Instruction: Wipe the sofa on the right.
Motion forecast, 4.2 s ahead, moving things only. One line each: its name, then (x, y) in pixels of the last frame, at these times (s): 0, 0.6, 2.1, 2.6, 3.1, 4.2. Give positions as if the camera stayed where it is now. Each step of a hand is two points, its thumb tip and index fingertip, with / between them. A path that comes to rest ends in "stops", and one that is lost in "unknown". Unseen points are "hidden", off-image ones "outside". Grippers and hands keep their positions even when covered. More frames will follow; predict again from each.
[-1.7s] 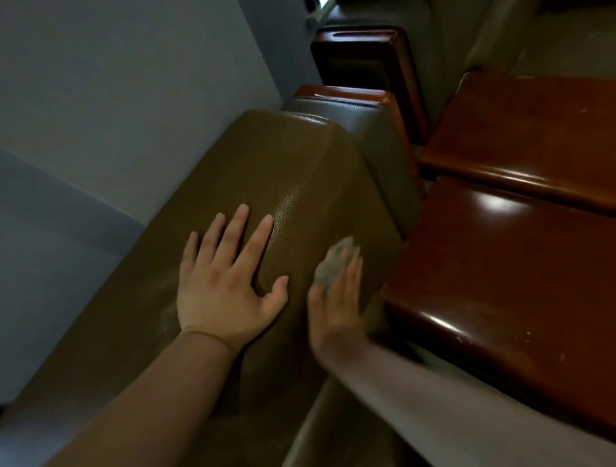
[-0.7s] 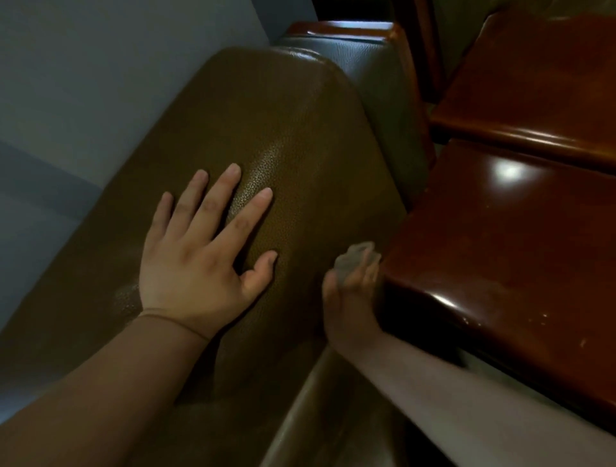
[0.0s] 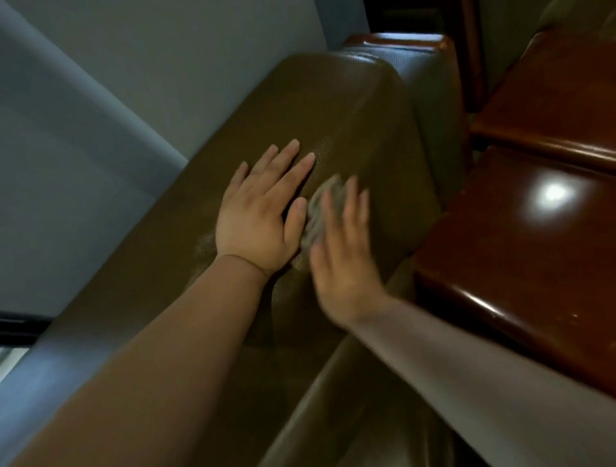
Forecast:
small grey cleaning cloth: (324, 214) (274, 271) (369, 255) (308, 291) (271, 341) (236, 428)
left hand: (299, 195)/(304, 157) (229, 286)/(224, 233) (238, 289)/(221, 234) (160, 406)/(162, 336) (146, 431)/(138, 369) (146, 431)/(137, 371)
right hand: (312, 235)/(329, 187) (259, 296)/(271, 243) (362, 262)/(383, 241) (298, 300)/(326, 269) (254, 369)/(281, 328) (228, 447)/(242, 407)

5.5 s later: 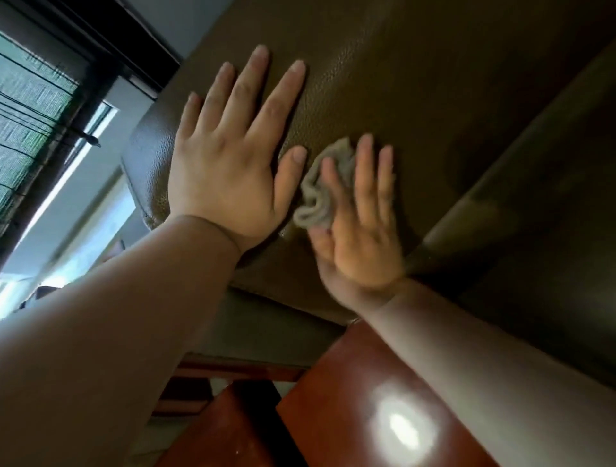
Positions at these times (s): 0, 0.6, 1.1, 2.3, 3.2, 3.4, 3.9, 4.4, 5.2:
small grey cleaning cloth: (327, 188) (400, 241) (365, 295) (506, 189) (589, 79) (515, 176) (528, 172) (517, 187) (596, 96)
left hand: (299, 142)/(285, 67) (309, 153)/(289, 74) (315, 172)/(333, 100) (446, 176)/(486, 112) (414, 182)/(450, 121) (412, 185)/(449, 125) (424, 176)/(463, 113) (520, 147)/(546, 90) (563, 65)/outside
right hand: (316, 211)/(334, 153) (374, 256)/(417, 231) (350, 306)/(381, 273) (485, 168)/(520, 137) (587, 84)/(592, 69) (477, 192)/(506, 157) (517, 184)/(542, 151) (496, 184)/(536, 158) (569, 110)/(593, 83)

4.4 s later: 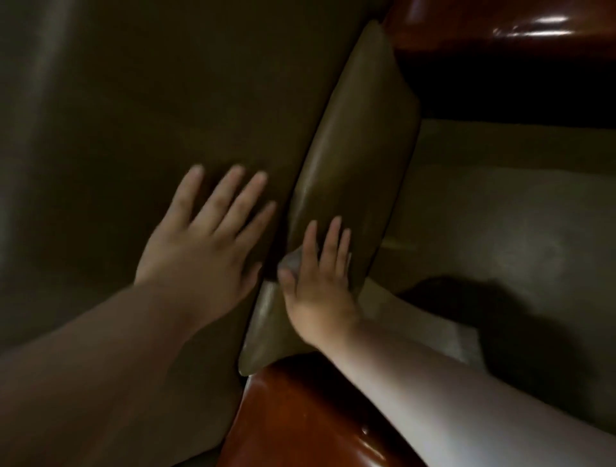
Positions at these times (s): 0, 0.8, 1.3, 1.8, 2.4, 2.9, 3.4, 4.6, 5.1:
small grey cleaning cloth: (306, 262) (332, 163) (361, 114) (366, 168) (394, 142) (386, 196) (381, 218) (359, 283) (352, 263)
left hand: (260, 253)/(266, 188) (278, 156)/(280, 84) (278, 157)/(280, 88) (291, 166)/(292, 99) (316, 159)/(312, 94) (321, 187)/(327, 131) (325, 187)/(333, 134) (289, 323)/(295, 279) (291, 322)/(290, 279)
right hand: (284, 268)/(316, 226) (312, 184)/(328, 149) (323, 130)/(341, 97) (330, 179)/(363, 149) (370, 142)/(403, 114) (361, 200)/(391, 175) (359, 220)/(384, 200) (323, 264)/(338, 250) (313, 259)/(343, 240)

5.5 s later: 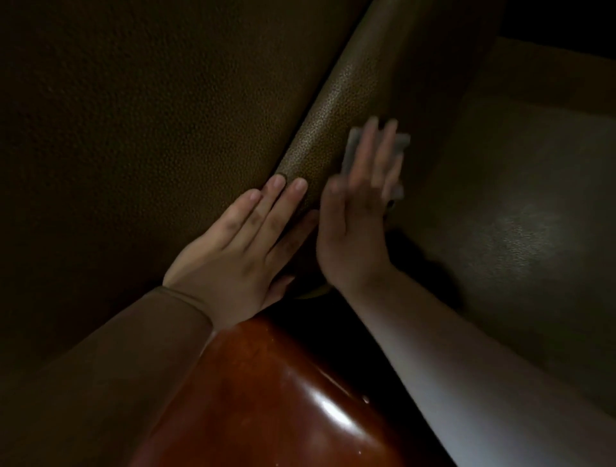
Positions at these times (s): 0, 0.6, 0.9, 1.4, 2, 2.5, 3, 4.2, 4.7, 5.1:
small grey cleaning cloth: (375, 162) (373, 144) (344, 157) (388, 216) (612, 311) hidden hidden hidden hidden hidden
left hand: (293, 256)/(304, 195) (297, 268)/(305, 196) (298, 267)/(305, 196) (289, 269)/(306, 197) (477, 410)/(382, 269) unknown
right hand: (339, 173)/(371, 135) (340, 171)/(362, 126) (319, 176)/(342, 126) (373, 224)/(395, 195) outside/(549, 244) unknown

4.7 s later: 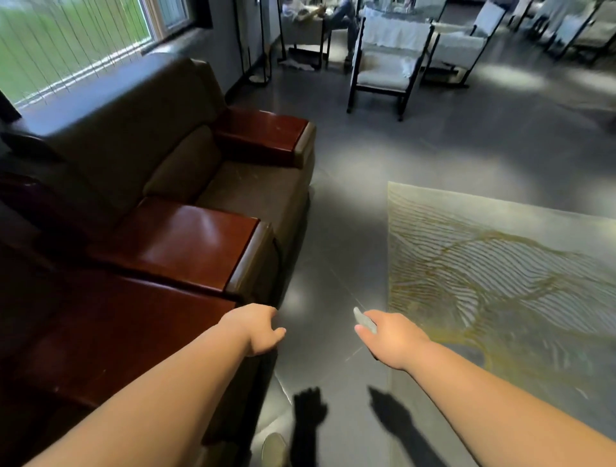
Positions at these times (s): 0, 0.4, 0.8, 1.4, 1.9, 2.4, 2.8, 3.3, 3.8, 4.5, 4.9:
small grey cleaning cloth: (365, 321) (356, 264) (351, 207) (316, 180) (291, 188) (255, 209) (249, 215) (240, 209) (255, 198) (272, 215) (258, 217)
left hand: (284, 327)/(274, 312) (280, 266)/(271, 261) (292, 219)/(281, 218) (274, 201)/(266, 206) (257, 201)/(248, 206) (247, 212)/(229, 210) (250, 219)/(231, 214) stops
right hand: (359, 324)/(363, 324) (351, 263)/(357, 273) (348, 206)/(351, 214) (313, 179)/(314, 183) (287, 186)/(291, 193) (258, 204)/(253, 208) (253, 219)/(244, 219) (244, 215)/(235, 214) (254, 206)/(249, 202) (281, 218)/(271, 218) (264, 219)/(253, 220)

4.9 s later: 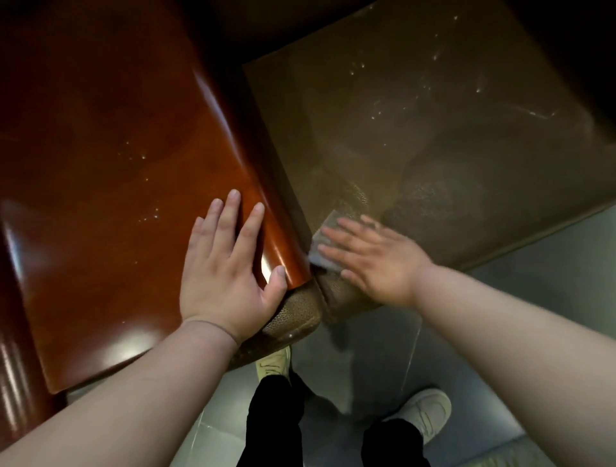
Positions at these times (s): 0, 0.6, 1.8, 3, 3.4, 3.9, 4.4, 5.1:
small grey cleaning cloth: (335, 241) (398, 129) (318, 89) (263, 100) (248, 81) (312, 41) (277, 67) (328, 34)
left hand: (280, 262)/(253, 204) (285, 266)/(258, 207) (229, 90)/(209, 49) (230, 93)/(208, 54) stops
right hand: (339, 266)/(319, 236) (371, 149)/(383, 120) (315, 109)/(316, 94) (262, 127)/(246, 108) (256, 114)/(231, 78) (290, 61)/(299, 44) (259, 92)/(262, 64) (318, 53)/(320, 41)

